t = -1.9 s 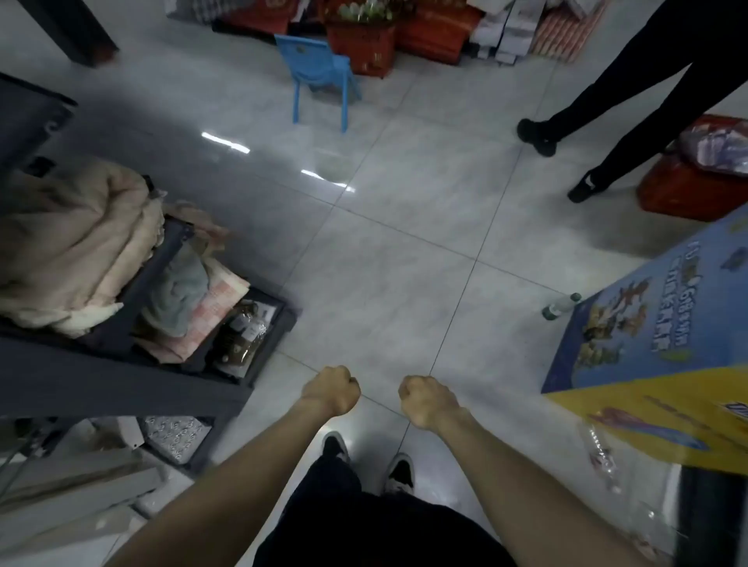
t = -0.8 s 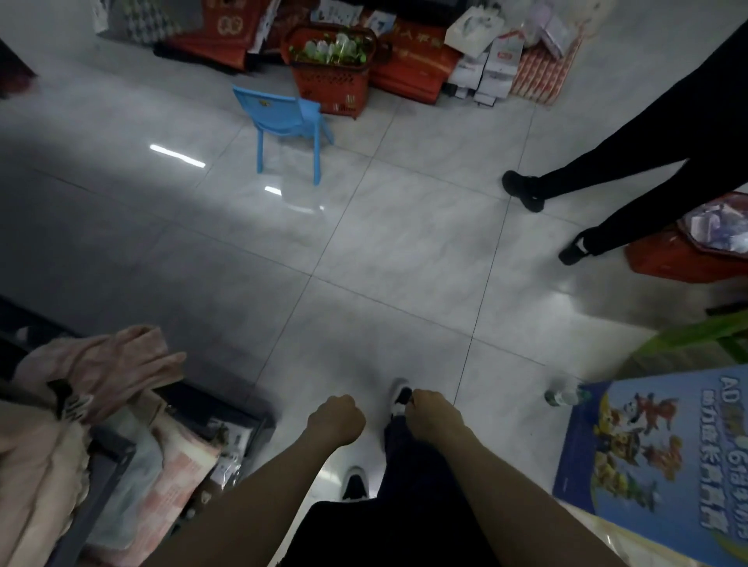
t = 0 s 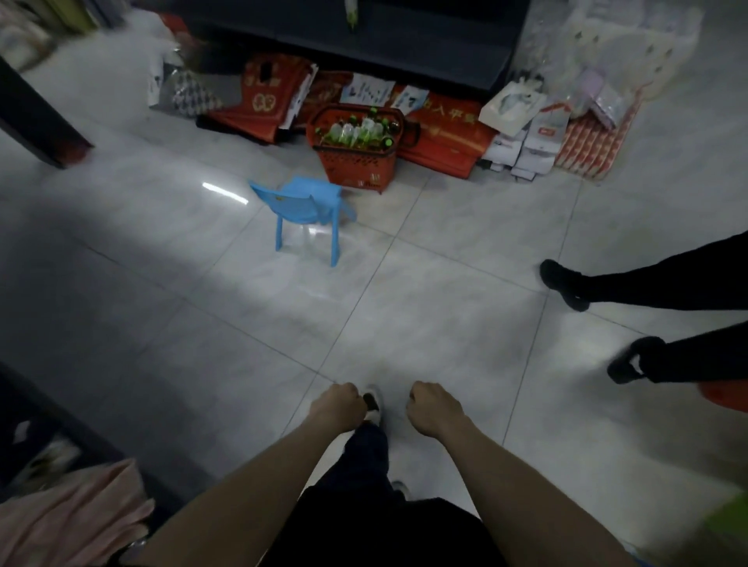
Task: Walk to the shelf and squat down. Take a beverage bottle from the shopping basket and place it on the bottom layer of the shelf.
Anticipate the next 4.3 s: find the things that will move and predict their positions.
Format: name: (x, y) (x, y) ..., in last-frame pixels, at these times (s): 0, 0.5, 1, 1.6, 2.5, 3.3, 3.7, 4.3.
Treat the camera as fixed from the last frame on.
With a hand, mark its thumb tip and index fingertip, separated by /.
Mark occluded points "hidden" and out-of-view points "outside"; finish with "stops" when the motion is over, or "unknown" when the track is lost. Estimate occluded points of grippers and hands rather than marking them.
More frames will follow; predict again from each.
left hand: (352, 399)/(349, 405) (358, 265)/(356, 272) (370, 173)/(370, 183) (365, 106)/(365, 117) (347, 73)/(345, 79) (346, 24)/(346, 33) (335, 26)/(333, 37) (334, 60)/(333, 66)
right hand: (414, 399)/(417, 405) (406, 269)/(410, 277) (414, 174)/(414, 182) (402, 113)/(405, 122) (375, 71)/(376, 80) (367, 41)/(365, 49) (359, 42)/(358, 49) (347, 73)/(351, 78)

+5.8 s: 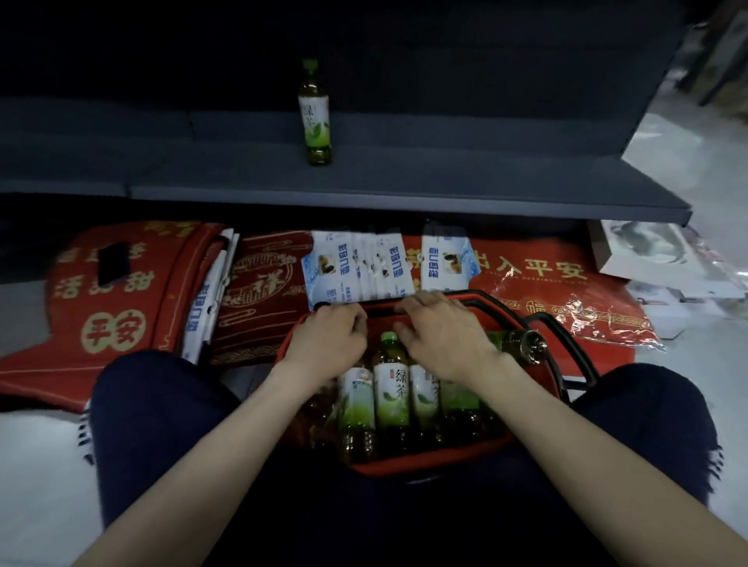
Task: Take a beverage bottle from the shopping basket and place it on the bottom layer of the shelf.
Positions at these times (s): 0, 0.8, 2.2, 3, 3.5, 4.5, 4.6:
green tea bottle: (356, 403) (357, 406) (384, 284) (357, 132) (355, 130) (352, 119) (351, 119)
green tea bottle: (459, 395) (463, 384) (435, 272) (395, 137) (387, 120) (382, 117) (380, 116)
left hand: (363, 321)/(368, 319) (379, 377)/(352, 364) (406, 296)/(378, 257) (377, 145)/(353, 121) (373, 147)/(348, 116) (364, 159)/(346, 151) (362, 156)/(344, 148)
right hand: (397, 320)/(398, 304) (456, 354)/(477, 365) (419, 266)/(433, 251) (384, 141)/(403, 126) (376, 132)/(397, 108) (373, 162)/(392, 148) (370, 161)/(390, 147)

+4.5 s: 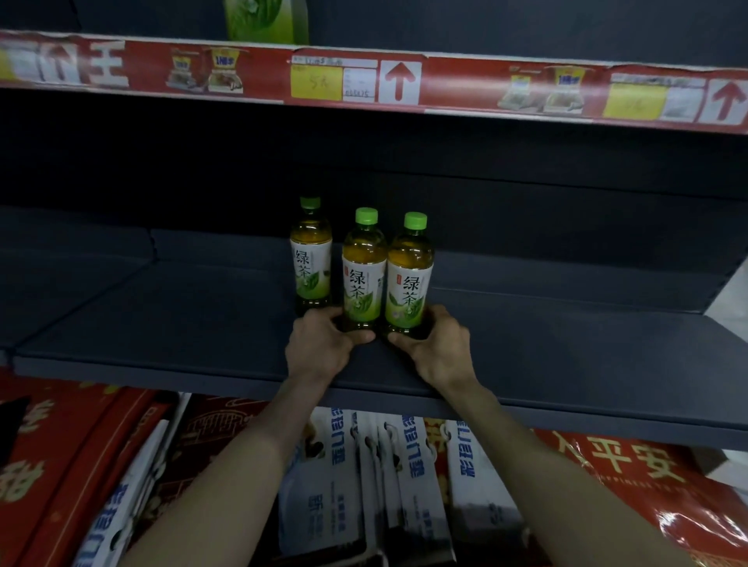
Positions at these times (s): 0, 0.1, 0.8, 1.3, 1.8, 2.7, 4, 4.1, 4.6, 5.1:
green tea bottle: (409, 276) (406, 272) (399, 265) stops
green tea bottle: hidden hidden hidden hidden hidden outside outside outside outside (492, 463)
green tea bottle: hidden hidden hidden hidden hidden outside outside outside outside (570, 486)
left hand: (379, 329)/(353, 309) (375, 322)/(349, 302) (361, 313)/(343, 310) (357, 312)/(341, 307) (380, 356)/(363, 337) outside outside outside outside/(458, 550) (479, 420)/(466, 386)
right hand: (391, 333)/(418, 308) (388, 329)/(414, 304) (390, 315)/(409, 302) (387, 315)/(408, 302) (412, 358)/(415, 346) outside outside outside outside/(518, 552) (521, 451)/(531, 395)

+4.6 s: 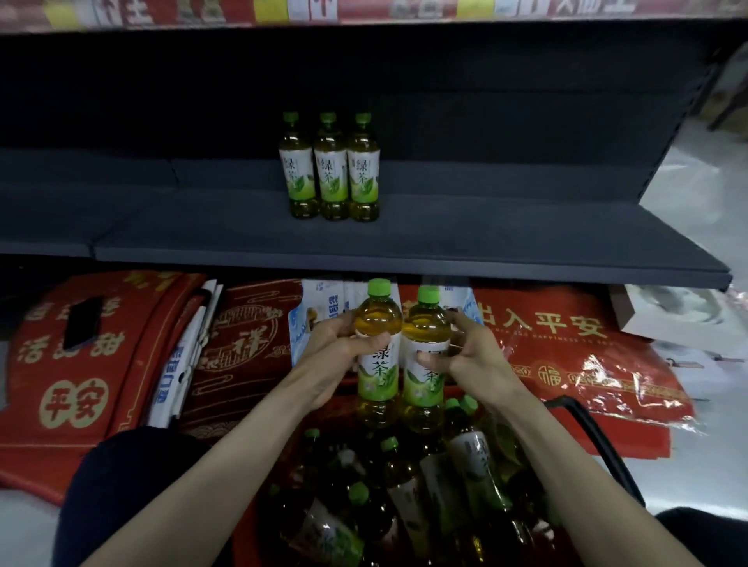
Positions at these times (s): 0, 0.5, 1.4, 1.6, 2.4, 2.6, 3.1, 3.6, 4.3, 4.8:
green tea bottle: (378, 354) (388, 261) (398, 195) (398, 194) (401, 183) (400, 179) (398, 176) stops
green tea bottle: (425, 360) (432, 271) (438, 198) (438, 198) (438, 185) (437, 181) (433, 179) (430, 176) stops
left hand: (388, 341)/(387, 320) (398, 241)/(394, 226) (404, 182)/(404, 160) (404, 182)/(403, 157) (405, 222)/(388, 209) (404, 217)/(394, 209) (400, 214)/(388, 212) (396, 213)/(382, 209) (390, 209)/(380, 208) (393, 232)/(398, 232)
right hand: (419, 363)/(426, 323) (429, 264)/(440, 233) (430, 190)/(443, 158) (429, 193)/(447, 161) (424, 225)/(442, 212) (421, 221)/(439, 208) (423, 213)/(441, 204) (420, 210)/(439, 201) (434, 211)/(441, 210) (436, 250)/(434, 245)

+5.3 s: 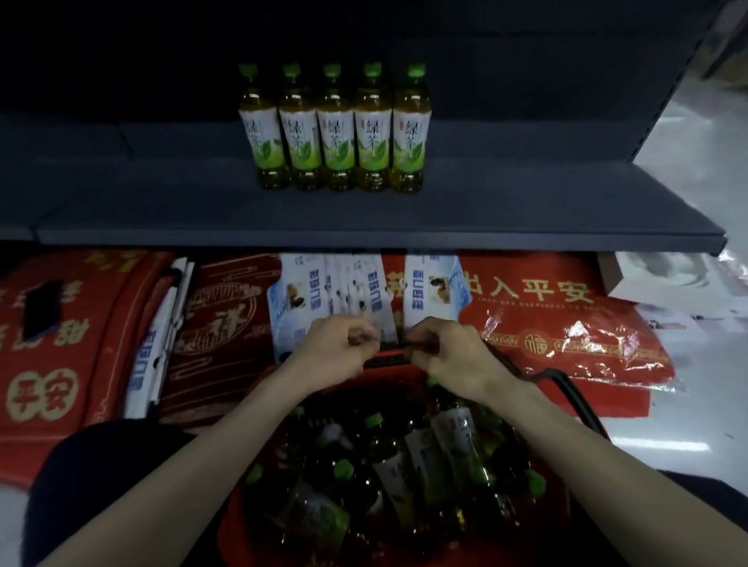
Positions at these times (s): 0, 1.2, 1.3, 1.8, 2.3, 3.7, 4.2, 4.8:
green tea bottle: (394, 477) (397, 476) (398, 467) (391, 391) (388, 376) (458, 146) stops
green tea bottle: (460, 444) (457, 440) (450, 429) (437, 389) (431, 378) (498, 156) stops
left hand: (375, 342)/(381, 339) (394, 451)/(385, 450) (396, 445)/(385, 445) (393, 365)/(392, 356) (387, 336)/(395, 338) (457, 119)/(464, 113) (463, 124)/(467, 119) (460, 211)/(438, 190)
right hand: (411, 354)/(408, 341) (445, 431)/(455, 425) (436, 428)/(458, 410) (418, 377)/(440, 339) (423, 392)/(417, 358) (487, 165)/(516, 119) (485, 173)/(512, 132) (477, 207)/(501, 184)

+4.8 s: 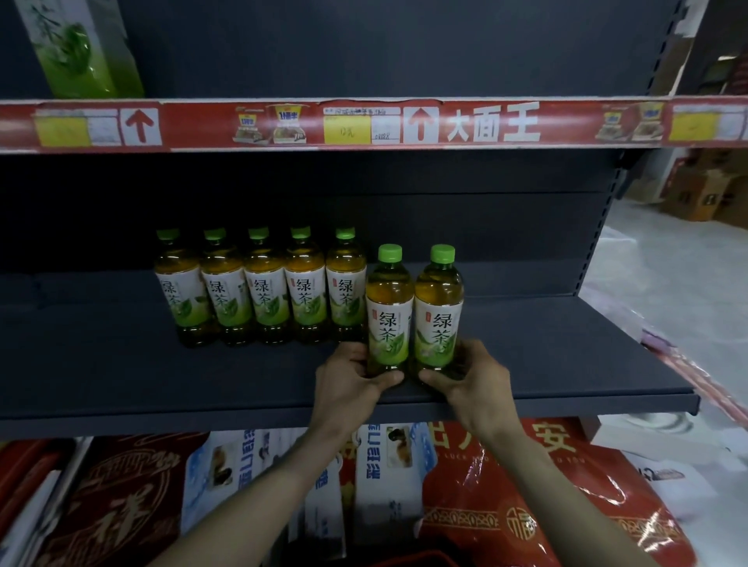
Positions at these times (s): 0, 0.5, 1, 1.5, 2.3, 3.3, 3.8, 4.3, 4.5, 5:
green tea bottle: (389, 312) (390, 291) (388, 287) stops
green tea bottle: (438, 312) (432, 292) (428, 287) stops
left hand: (403, 377)/(376, 353) (400, 340)/(371, 324) (391, 333)/(366, 322) (384, 334)/(365, 325) (384, 503)/(384, 488) outside outside outside outside (344, 530)/(370, 527)
right hand: (421, 372)/(446, 341) (417, 345)/(441, 326) (421, 334)/(441, 322) (417, 330)/(435, 321) (406, 525)/(409, 488) outside outside outside outside outside

